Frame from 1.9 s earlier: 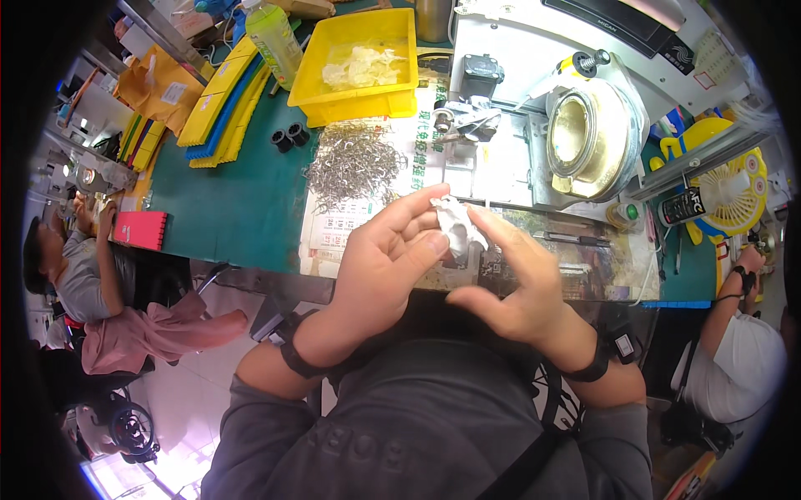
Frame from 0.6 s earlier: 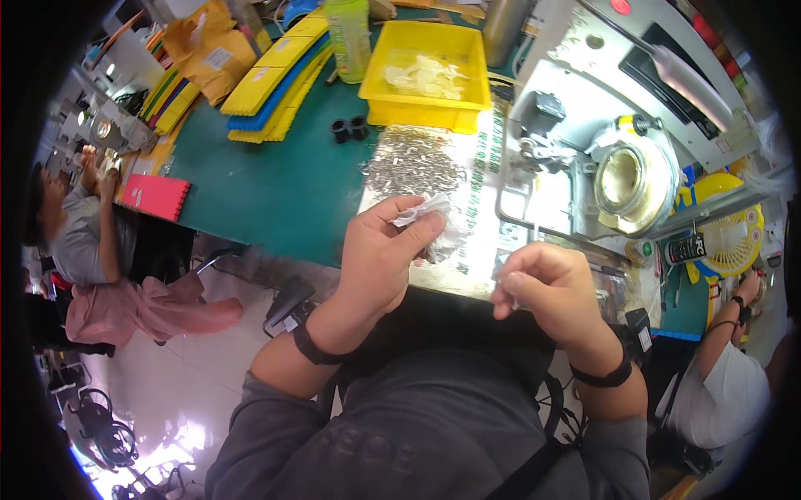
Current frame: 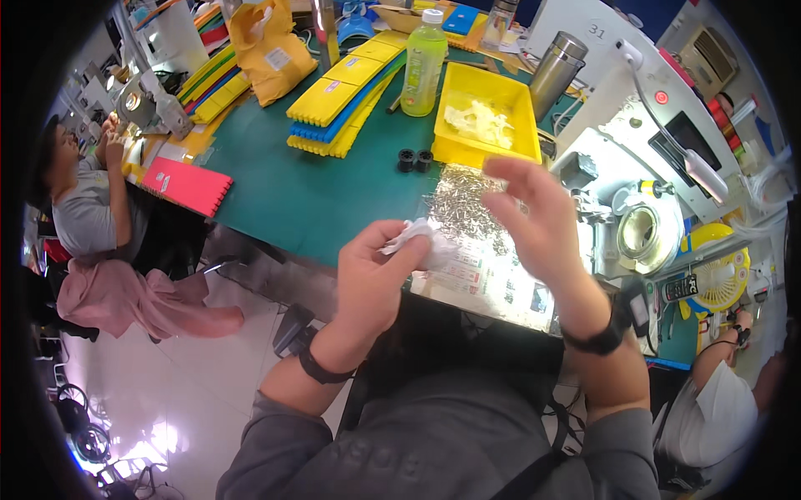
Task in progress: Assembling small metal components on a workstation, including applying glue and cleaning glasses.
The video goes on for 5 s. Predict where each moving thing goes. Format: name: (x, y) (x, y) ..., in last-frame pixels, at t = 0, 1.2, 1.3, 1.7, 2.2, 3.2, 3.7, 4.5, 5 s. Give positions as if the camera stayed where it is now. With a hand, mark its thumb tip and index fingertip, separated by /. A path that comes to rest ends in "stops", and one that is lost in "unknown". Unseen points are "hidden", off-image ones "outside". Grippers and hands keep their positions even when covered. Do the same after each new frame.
crumpled white tissue: (423, 241) (720, 419) (662, 362) (586, 316) hidden hidden hidden hidden hidden
clear-framed eyeglasses: hidden hidden (606, 369) (536, 335) (508, 336) (477, 331) (520, 339) (502, 343) (477, 339)
left hand: (423, 241)/(420, 228) (600, 373)/(614, 333) (555, 344)/(577, 314) (485, 330)/(497, 307) (458, 330)/(463, 313) (433, 320)/(437, 308) (472, 335)/(481, 319) (450, 327)/(461, 315) (432, 324)/(442, 321)
right hand: (479, 202)/(493, 155) (726, 370)/(738, 369) (654, 332)/(664, 327) (599, 322)/(602, 312) (717, 442)/(751, 412) (726, 421)/(741, 405) unknown

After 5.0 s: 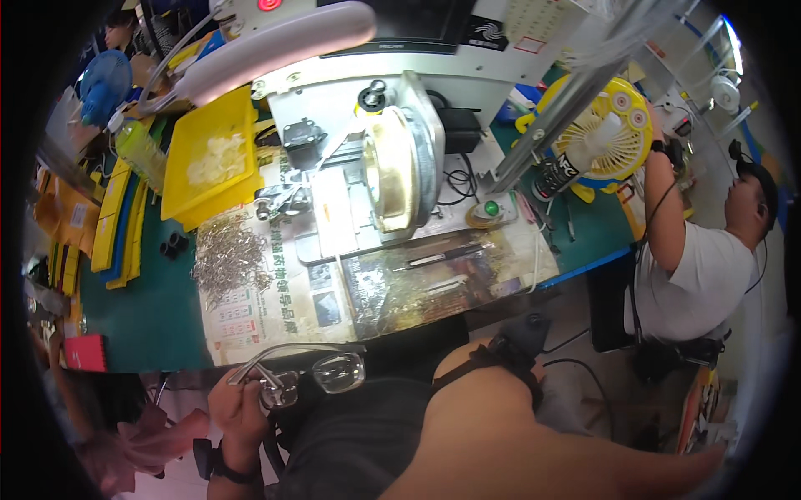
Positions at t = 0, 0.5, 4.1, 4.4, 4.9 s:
crumpled white tissue: hidden hidden hidden (419, 398) (212, 304)
clear-framed eyeglasses: (307, 372) (291, 368) (259, 365) (304, 374) (320, 427)
left hand: (251, 382)/(260, 375) (238, 372)/(244, 362) (221, 373)/(224, 358) (252, 382)/(257, 376) (275, 420)/(280, 415)

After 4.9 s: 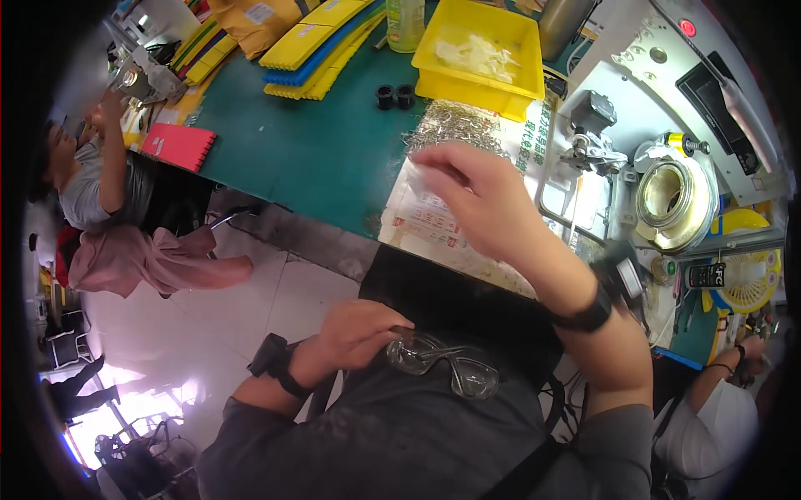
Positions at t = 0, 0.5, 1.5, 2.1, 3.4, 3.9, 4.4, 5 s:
crumpled white tissue: (421, 179) (361, 113) stops
clear-framed eyeglasses: (443, 362) (461, 338) hidden hidden hidden hidden hidden hidden
left hand: (395, 331)/(404, 327) (409, 313)/(419, 304) outside/(706, 434) (393, 479)/(486, 210) unknown
right hand: (441, 178)/(433, 161) (524, 358)/(513, 336) (691, 468)/(721, 446) unknown

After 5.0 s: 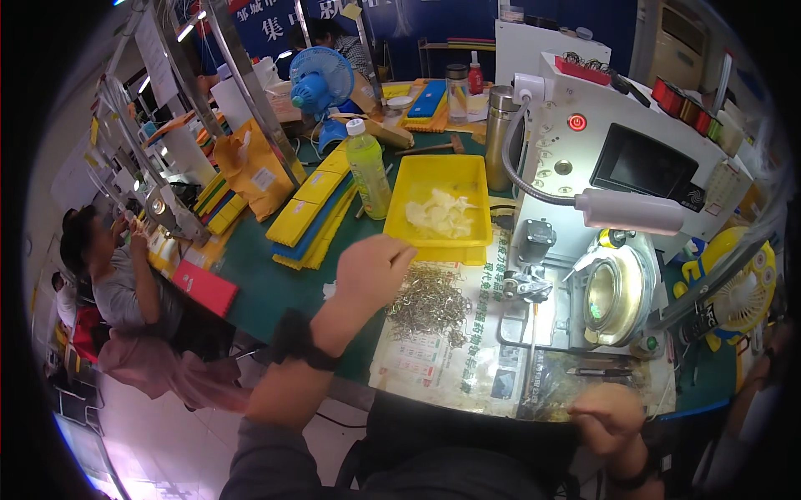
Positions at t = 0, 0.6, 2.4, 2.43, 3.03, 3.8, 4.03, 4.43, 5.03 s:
left hand: (413, 251)/(404, 249) (416, 226)/(410, 213) (423, 349)/(419, 347) (423, 349)/(418, 347) (463, 398)/(460, 357) (446, 373)/(448, 355) (459, 374)/(460, 360) (447, 386)/(450, 371) (471, 421)/(480, 401)
right hand: (578, 414)/(577, 407) (580, 409)/(579, 404) (481, 366)/(482, 354) (477, 363)/(479, 352) (481, 367)/(487, 351) (493, 387)/(498, 372) (482, 382)/(490, 370) (482, 425)/(484, 411) (493, 421)/(492, 409)

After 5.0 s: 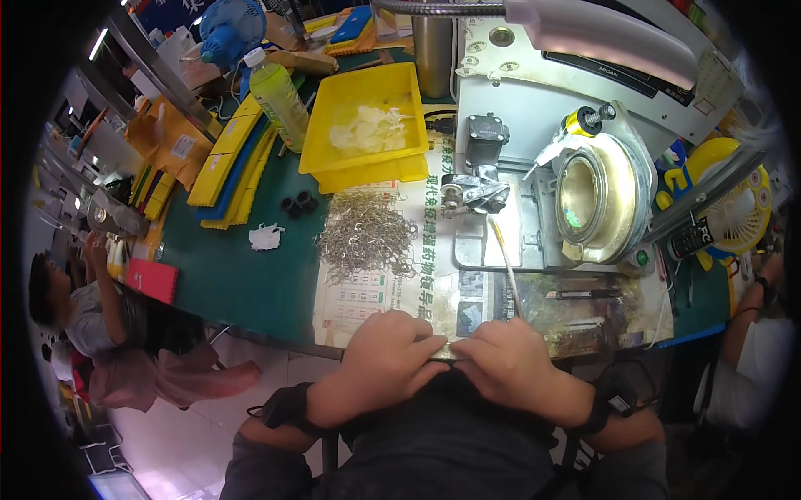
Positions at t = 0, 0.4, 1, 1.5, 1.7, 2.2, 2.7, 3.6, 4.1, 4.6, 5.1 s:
small metal hook: hidden hidden (448, 354) (461, 315) (485, 223) (495, 209) (503, 196) hidden hidden hidden hidden
left hand: (440, 366)/(445, 343) (435, 357)/(441, 346) (435, 358)/(438, 346) (456, 319)/(452, 315) (467, 232)/(463, 221) (450, 230)/(432, 224) (449, 224)/(425, 221) (446, 220)/(434, 216) (424, 270)/(420, 234) (452, 313)/(461, 289) (570, 365)/(599, 334)
right hand: (465, 365)/(461, 350) (457, 366)/(459, 353) (458, 362)/(467, 353) (466, 323)/(476, 322) (487, 228)/(490, 233) unknown

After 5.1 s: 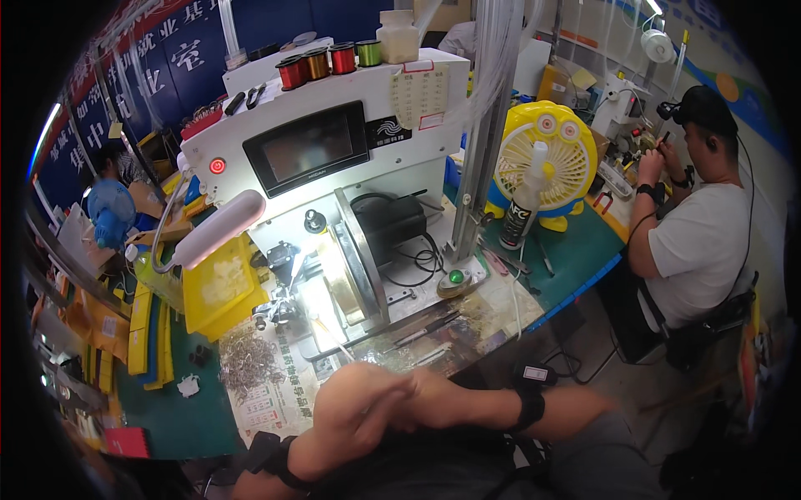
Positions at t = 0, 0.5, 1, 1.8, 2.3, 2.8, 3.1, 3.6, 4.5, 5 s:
left hand: (401, 398)/(404, 367) (387, 409)/(399, 398) (281, 406)/(288, 405) (347, 307)/(358, 288) (235, 347)/(244, 348) (279, 356)/(285, 347) (282, 347)/(276, 332) (291, 328)/(284, 332) (295, 330)/(288, 333) (297, 342)/(284, 332)
right hand: (380, 404)/(376, 410) (470, 254)/(466, 266) (462, 235)/(455, 245) (375, 261)/(371, 265) (407, 258)/(403, 247) (407, 272)/(415, 270) (308, 367)/(314, 356) (299, 295)/(302, 302) (298, 297)/(300, 303) (314, 304)/(309, 302)

